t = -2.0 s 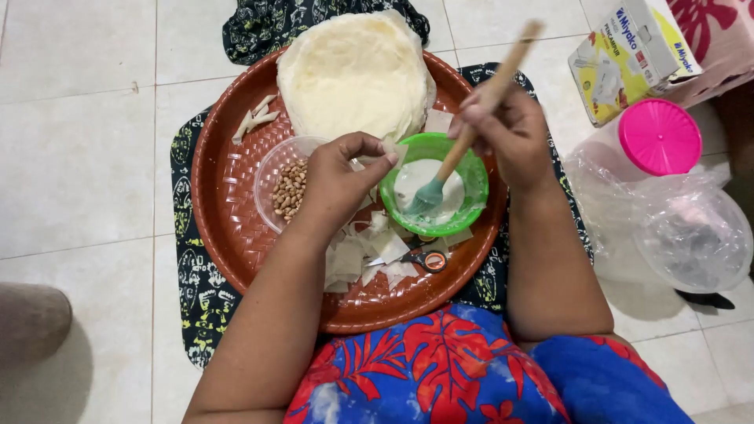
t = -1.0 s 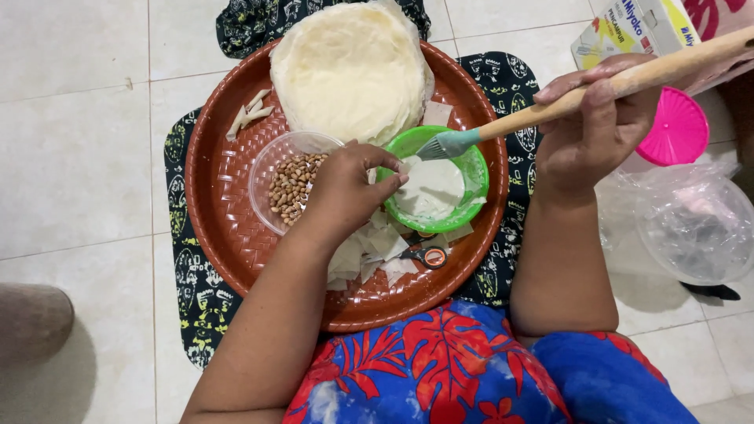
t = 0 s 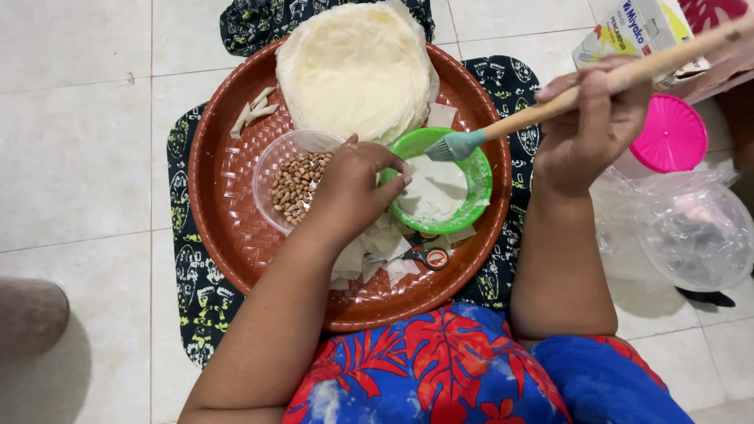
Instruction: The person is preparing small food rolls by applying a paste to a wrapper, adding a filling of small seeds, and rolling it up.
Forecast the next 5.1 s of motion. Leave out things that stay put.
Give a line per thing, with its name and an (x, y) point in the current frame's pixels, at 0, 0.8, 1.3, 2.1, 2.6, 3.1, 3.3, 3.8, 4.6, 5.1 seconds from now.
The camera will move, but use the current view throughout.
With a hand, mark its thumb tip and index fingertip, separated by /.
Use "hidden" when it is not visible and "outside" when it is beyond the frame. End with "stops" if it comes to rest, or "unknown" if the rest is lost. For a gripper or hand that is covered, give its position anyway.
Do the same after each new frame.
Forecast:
silicone brush with wooden handle: (589, 91) (466, 117) stops
small rolled pastry wrapper: (405, 172) (394, 151) (401, 152) (392, 151) (391, 156) (386, 160) (386, 160) (398, 150) stops
left hand: (401, 183)/(401, 174) (393, 162)/(392, 150) (402, 167)/(397, 151) (405, 167)/(394, 156) (410, 170)/(389, 161) (412, 177)/(390, 153) (411, 176)/(391, 153) (416, 178)/(400, 139) (413, 161)/(401, 145) (411, 159)/(399, 146)
right hand: (592, 75)/(602, 67) (470, 99)/(458, 94) (416, 150)/(413, 140) (407, 160)/(409, 153) (405, 166)/(406, 162) (396, 174)/(397, 163) (395, 176)/(396, 165) (408, 164)/(409, 155) (402, 154)/(406, 148) (397, 151)/(407, 145)

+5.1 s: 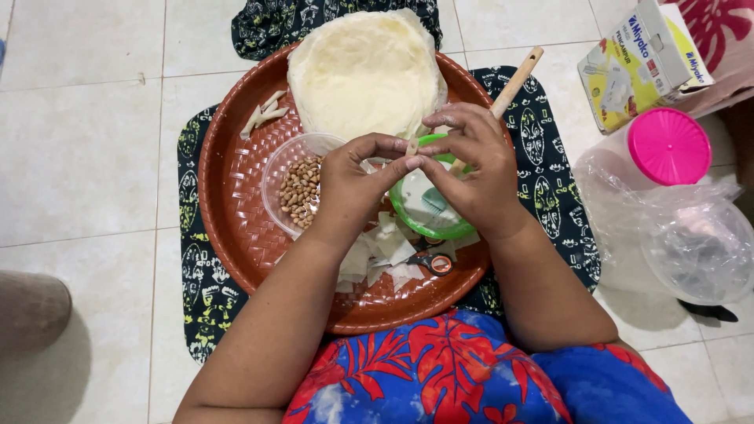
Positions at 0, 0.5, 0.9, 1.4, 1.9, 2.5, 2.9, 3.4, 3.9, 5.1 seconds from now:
small rolled pastry wrapper: (411, 148) (384, 134) (265, 89) (233, 97) (260, 138) stops
small square pastry wrapper: hidden hidden hidden hidden hidden hidden (341, 265) (385, 252) (367, 185) (265, 138)
left hand: (423, 163)/(411, 150) (393, 147)/(375, 133) (274, 104)/(250, 98) (232, 114)/(221, 102) (232, 120)/(227, 103) (226, 118)/(231, 110) (241, 115)/(250, 105) (342, 197)/(350, 179) (353, 190)/(350, 182) (250, 147)/(247, 141)
right hand: (410, 154)/(420, 149) (437, 139)/(428, 135) (436, 150)/(426, 141) (430, 154)/(423, 142) (388, 216)/(368, 213) (327, 286)/(331, 279) (357, 267)/(343, 264) (382, 249)/(379, 241) (387, 195)/(387, 172) (318, 203)/(313, 209)

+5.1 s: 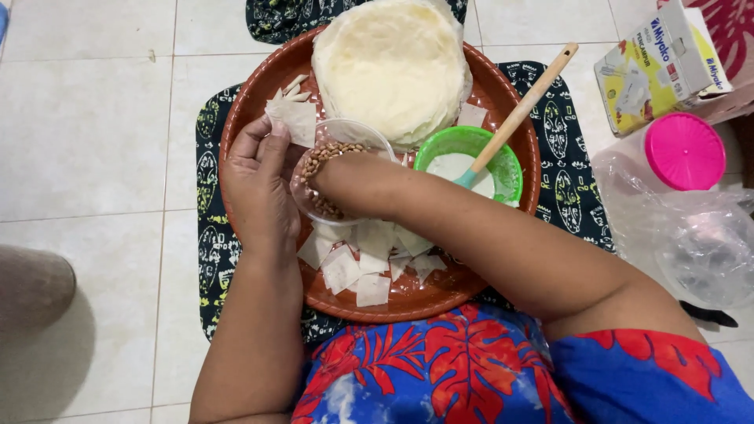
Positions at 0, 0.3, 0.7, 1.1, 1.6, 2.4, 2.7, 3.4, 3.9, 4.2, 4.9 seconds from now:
small square pastry wrapper: (292, 121) (297, 124) (330, 126) (416, 128) (415, 128) (413, 128) (414, 127) (414, 130) (419, 134) stops
left hand: (277, 129)/(273, 123) (282, 130)/(278, 130) (311, 127)/(309, 119) (400, 130)/(399, 119) (398, 132)/(399, 120) (413, 149)/(402, 119) (411, 144)/(397, 118) (413, 149)/(400, 122) (421, 154)/(413, 124) (419, 156)/(408, 120) (407, 152)/(407, 112)
right hand: (338, 191)/(332, 196) (354, 182)/(341, 183) (389, 147)/(385, 144) (456, 128)/(479, 91) (432, 142)/(430, 128) (430, 136)/(423, 121) (430, 143)/(423, 133) (427, 146)/(428, 144) (428, 150)/(435, 143) (429, 148)/(435, 143) (427, 147)/(429, 146)

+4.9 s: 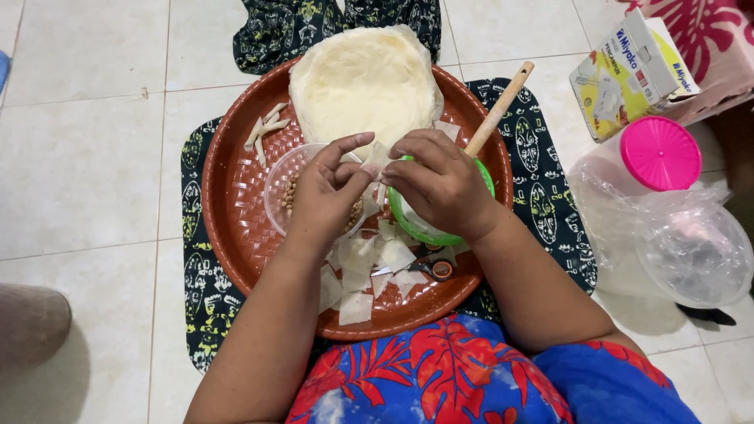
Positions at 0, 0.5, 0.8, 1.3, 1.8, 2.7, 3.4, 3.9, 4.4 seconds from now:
left hand: (371, 175)/(368, 137) (369, 174)/(372, 132) (368, 177)/(373, 133) (364, 175)/(366, 134) (376, 173)/(373, 135) (386, 194)/(382, 139) (389, 186)/(375, 129) (398, 182)/(390, 160) (386, 166)/(376, 159)
right hand: (384, 170)/(386, 169) (388, 168)/(388, 166) (387, 169)/(388, 168) (381, 168)/(384, 168) (382, 169)/(380, 164) (394, 182)/(393, 173) (391, 183)/(396, 178) (399, 176)/(404, 171) (391, 170)/(383, 158)

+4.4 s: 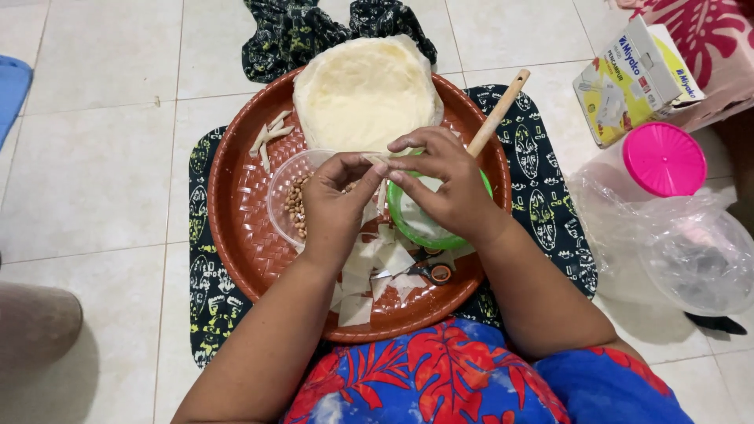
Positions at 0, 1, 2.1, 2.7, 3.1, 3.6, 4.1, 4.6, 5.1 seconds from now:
silicone brush with wooden handle: (478, 143) (485, 140) (576, 126) (562, 133) (588, 129) (558, 133) (556, 133) (553, 137) (510, 132)
small square pastry wrapper: (377, 159) (405, 175) (415, 194) (414, 196) (417, 197) (416, 195) (413, 196) (412, 190) (418, 187)
left hand: (386, 171)/(377, 164) (402, 185)/(397, 145) (410, 203)/(420, 160) (409, 202)/(419, 160) (412, 201)/(422, 164) (411, 200)/(422, 162) (408, 199)/(419, 159) (405, 196)/(415, 157) (415, 196)/(418, 157)
right hand: (392, 175)/(383, 163) (488, 121)/(478, 129) (613, 112)/(593, 107) (589, 119)/(573, 113) (617, 116)/(602, 111) (577, 122)/(566, 117) (588, 118)/(570, 114) (571, 121)/(555, 120) (518, 100)/(513, 102)

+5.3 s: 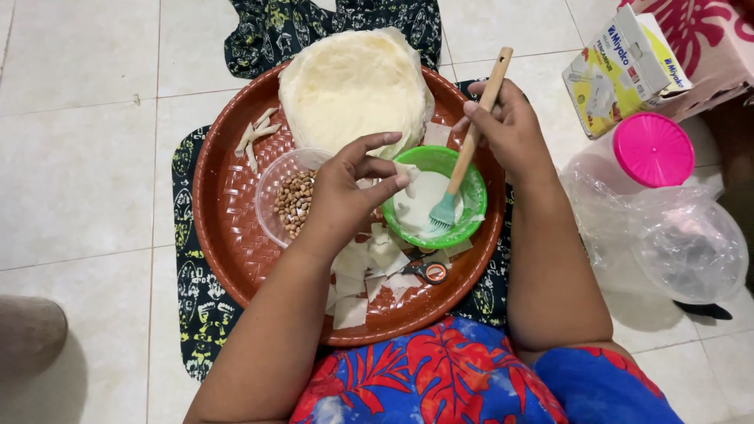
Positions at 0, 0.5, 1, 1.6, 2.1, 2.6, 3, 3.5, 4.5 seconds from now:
small square pastry wrapper: (406, 175) (402, 166) (407, 165) (406, 164) (405, 168) (401, 172) (403, 168) (396, 168) (272, 158)
left hand: (403, 185)/(396, 138) (407, 177)/(389, 127) (409, 176)/(390, 126) (413, 173)/(390, 124) (421, 179)/(394, 121) (422, 186)/(396, 127) (416, 179)/(394, 129) (403, 176)/(388, 128) (257, 158)/(252, 133)
right hand: (471, 108)/(472, 87) (447, 132)/(436, 129) (417, 168)/(417, 160) (414, 166)/(414, 164) (416, 172)/(415, 167) (401, 190)/(406, 171) (406, 171)/(412, 165) (403, 167)/(406, 164) (420, 151)/(422, 140)

